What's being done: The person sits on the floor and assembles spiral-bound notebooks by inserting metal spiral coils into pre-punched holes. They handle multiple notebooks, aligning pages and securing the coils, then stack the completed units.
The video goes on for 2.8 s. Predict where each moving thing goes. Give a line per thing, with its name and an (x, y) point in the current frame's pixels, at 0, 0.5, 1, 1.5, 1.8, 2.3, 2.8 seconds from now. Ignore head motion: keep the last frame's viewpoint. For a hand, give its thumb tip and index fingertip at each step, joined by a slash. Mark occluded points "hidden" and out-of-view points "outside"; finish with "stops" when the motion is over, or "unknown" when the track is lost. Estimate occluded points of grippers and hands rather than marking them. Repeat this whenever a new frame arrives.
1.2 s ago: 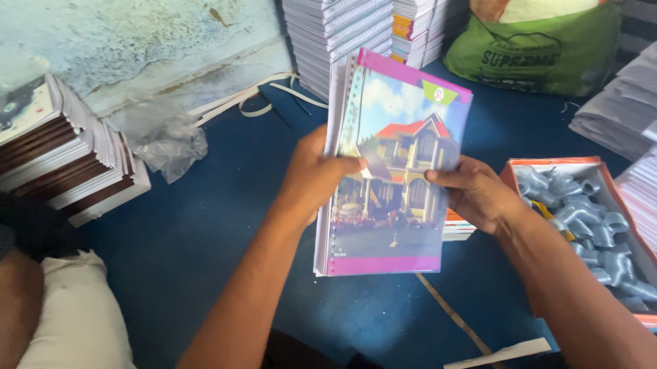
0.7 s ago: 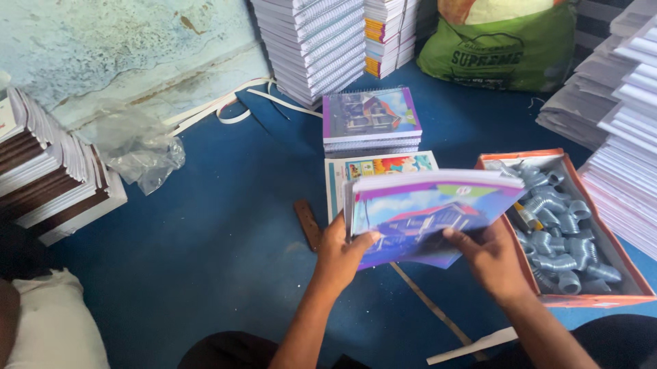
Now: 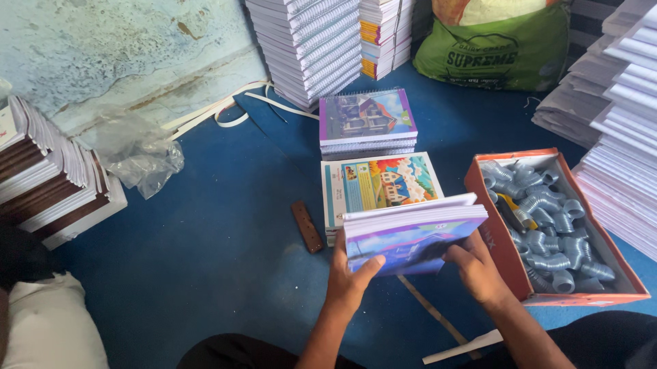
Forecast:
left hand: (379, 260)/(361, 221) (370, 249)/(353, 226) (375, 248)/(346, 219) (372, 247)/(343, 222) (367, 242)/(348, 226) (375, 248)/(342, 219) (375, 249)/(342, 222)
right hand: (451, 252)/(446, 226) (435, 245)/(437, 229) (436, 244)/(442, 220) (434, 238)/(447, 208) (429, 238)/(435, 220) (430, 242)/(437, 220) (431, 244)/(439, 224)

